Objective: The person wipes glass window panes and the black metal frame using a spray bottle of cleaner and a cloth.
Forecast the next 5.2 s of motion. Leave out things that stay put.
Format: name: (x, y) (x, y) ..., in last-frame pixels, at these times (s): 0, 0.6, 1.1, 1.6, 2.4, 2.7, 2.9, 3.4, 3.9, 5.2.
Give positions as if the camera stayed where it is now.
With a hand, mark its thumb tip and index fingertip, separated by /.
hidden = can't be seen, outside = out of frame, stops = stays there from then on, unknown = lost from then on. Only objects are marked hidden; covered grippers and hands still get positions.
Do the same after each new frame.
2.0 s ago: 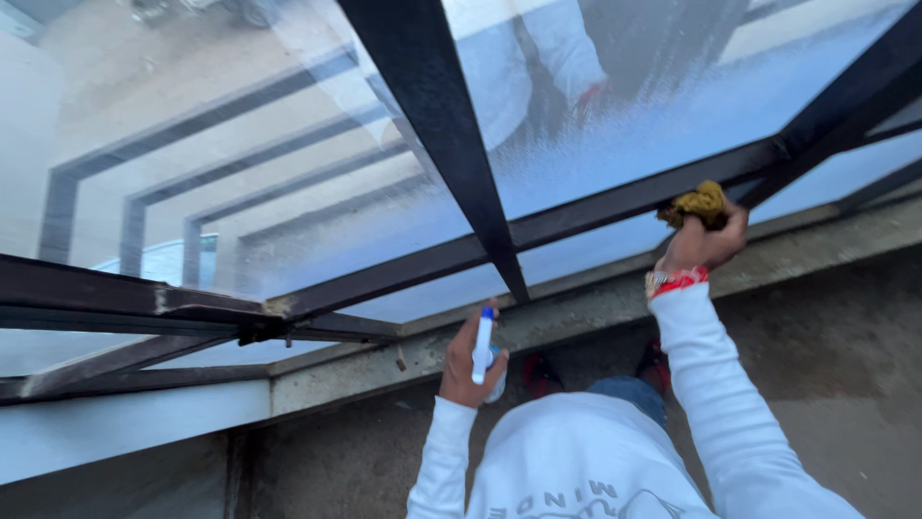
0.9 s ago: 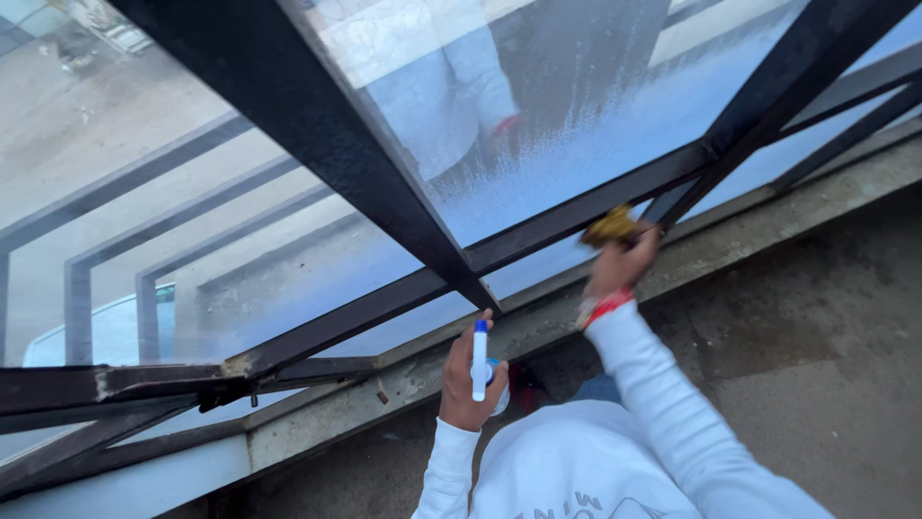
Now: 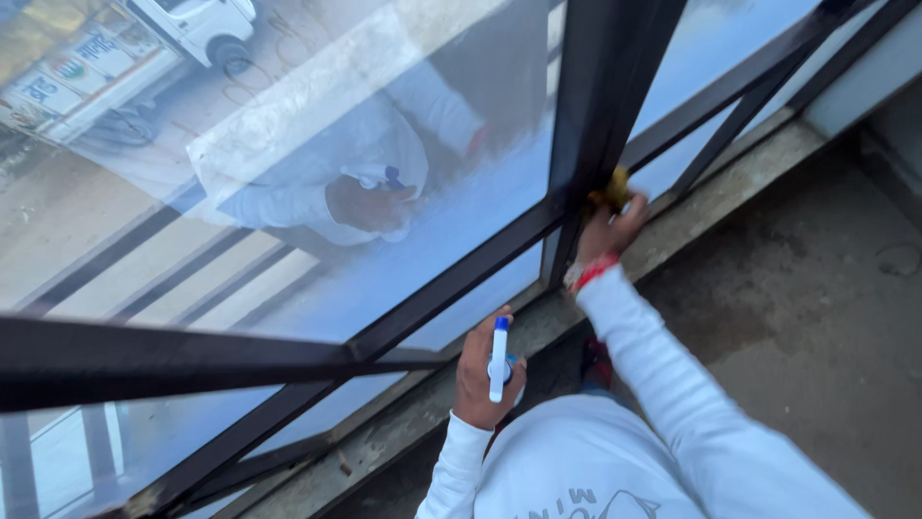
spray bottle with white and blue nozzle: (500, 365) (609, 281) (586, 268) (586, 254) (589, 264) (609, 257) (626, 250) (673, 228) (687, 199) (672, 161)
yellow cloth: (611, 190) (638, 147) (657, 122) (695, 92) (631, 134) (711, 78) (757, 47) (770, 38) (769, 41) (762, 45)
left hand: (518, 362)/(505, 310) (627, 284)/(609, 237) (605, 266)/(584, 223) (608, 259)/(595, 214) (610, 272)/(600, 225) (633, 262)/(621, 217) (646, 253)/(632, 209) (691, 228)/(677, 186) (706, 197)/(680, 163) (690, 165)/(669, 121)
right hand: (608, 209)/(622, 193) (650, 152)/(642, 125) (665, 135)/(666, 111) (686, 105)/(699, 98) (634, 137)/(641, 135) (717, 83)/(721, 74) (746, 52)/(760, 49) (781, 33)/(782, 14) (781, 39)/(783, 24) (778, 39)/(776, 28)

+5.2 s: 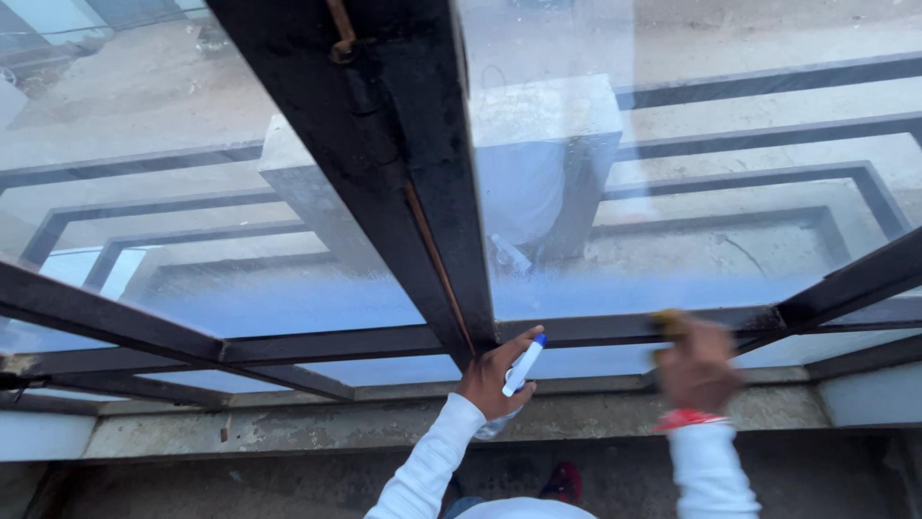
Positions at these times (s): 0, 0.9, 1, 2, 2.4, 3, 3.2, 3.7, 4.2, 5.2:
spray bottle with white and blue nozzle: (519, 371) (458, 387) (449, 388) (430, 382) (425, 384) (422, 381) (421, 390) (413, 421) (390, 375) (376, 389)
yellow cloth: (670, 326) (638, 323) (587, 327) (521, 351) (532, 268) (510, 222) (501, 296) (524, 389) (464, 268) (522, 288)
left hand: (532, 385)/(537, 336) (476, 396)/(471, 351) (467, 392)/(459, 346) (452, 391)/(440, 337) (447, 392)/(435, 337) (446, 393)/(435, 337) (442, 400)/(437, 347) (440, 418)/(436, 398) (411, 380)/(398, 342) (391, 404)/(396, 360)
right hand: (685, 331)/(687, 320) (631, 319)/(643, 319) (586, 324)/(596, 318) (523, 356)/(527, 339) (531, 286)/(528, 280) (493, 254)/(494, 269) (494, 313)/(495, 317) (529, 397)/(527, 381) (469, 316)/(462, 297) (528, 311)/(535, 278)

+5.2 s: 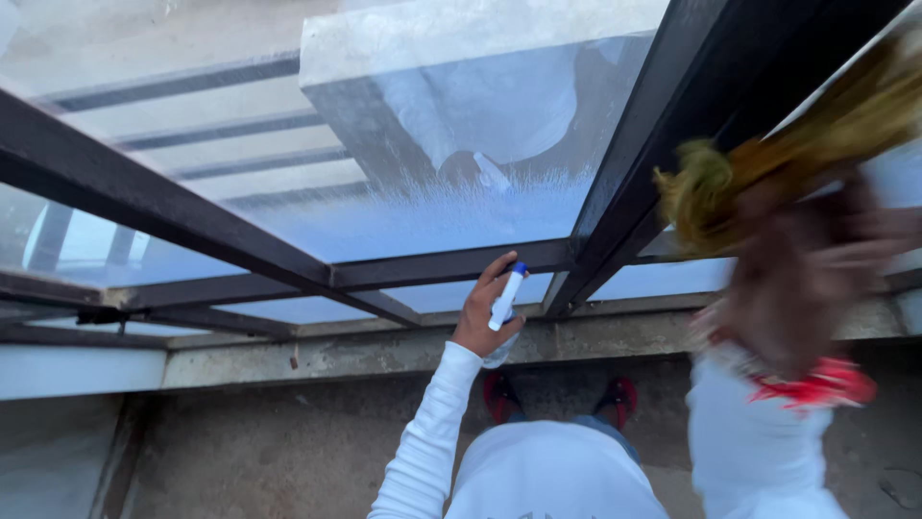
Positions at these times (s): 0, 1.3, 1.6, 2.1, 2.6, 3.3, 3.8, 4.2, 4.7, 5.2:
yellow cloth: (764, 166) (648, 257) (719, 190) (605, 240) (556, 23) (608, 190) (572, 179) (578, 109) (549, 225) (604, 222)
left hand: (521, 318)/(526, 273) (540, 322)/(541, 278) (535, 322)/(535, 278) (519, 325)/(528, 279) (514, 327)/(524, 275) (513, 327)/(524, 277) (513, 327)/(523, 276) (513, 326)/(523, 276) (502, 325)/(515, 279) (508, 318)/(518, 275)
right hand: (786, 189)/(775, 154) (656, 263)/(671, 237) (742, 207)/(759, 170) (618, 248)/(621, 239) (525, 124)/(580, 69) (577, 237)/(616, 201) (508, 242)/(566, 196) (497, 189)/(583, 131) (544, 244)/(570, 214) (598, 235)/(604, 229)

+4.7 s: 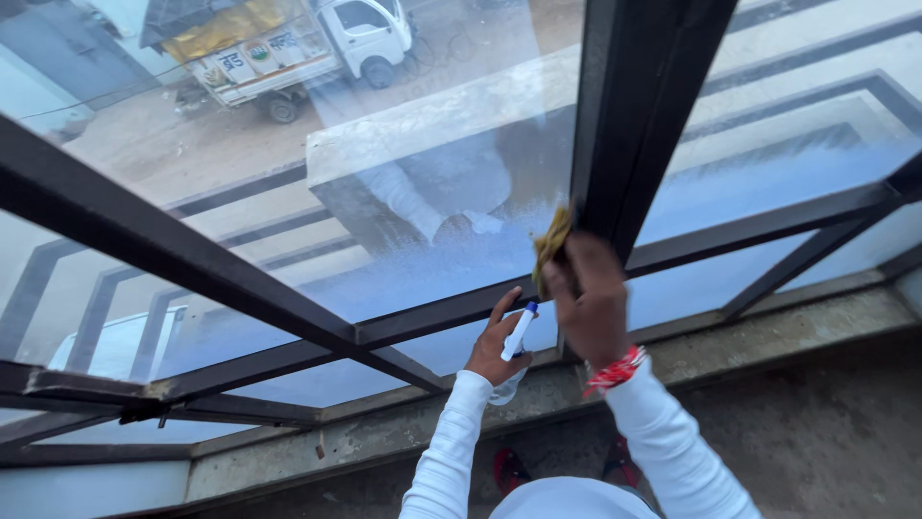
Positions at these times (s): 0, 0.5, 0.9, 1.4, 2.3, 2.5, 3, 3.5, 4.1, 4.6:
yellow cloth: (552, 248) (598, 241) (653, 139) (608, 279) (720, 92) (687, 134) (748, 56) (650, 241) (728, 179) (781, 26)
right hand: (551, 264)/(568, 236) (596, 253)/(599, 246) (636, 163)/(653, 155) (607, 271)/(617, 261) (712, 113)/(736, 79) (699, 142)/(718, 111) (719, 111)/(784, 65) (660, 236)/(664, 229) (670, 213)/(702, 171) (695, 131)/(730, 62)

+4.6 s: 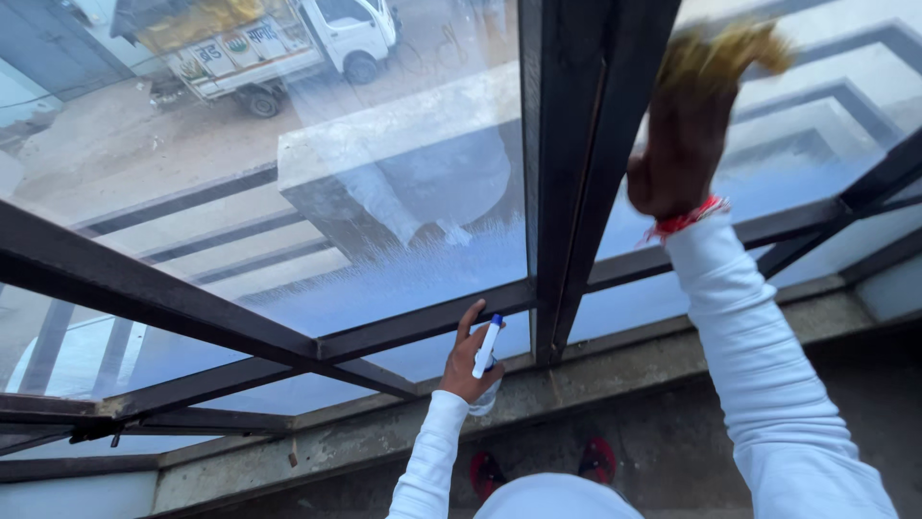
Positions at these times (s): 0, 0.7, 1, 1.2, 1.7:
yellow cloth: (717, 55) (694, 72) (746, 207) (720, 228) (622, 259)
right hand: (639, 156)/(671, 88) (641, 127)/(650, 84) (685, 228)/(713, 210) (689, 231)/(707, 231) (623, 270)/(646, 250)

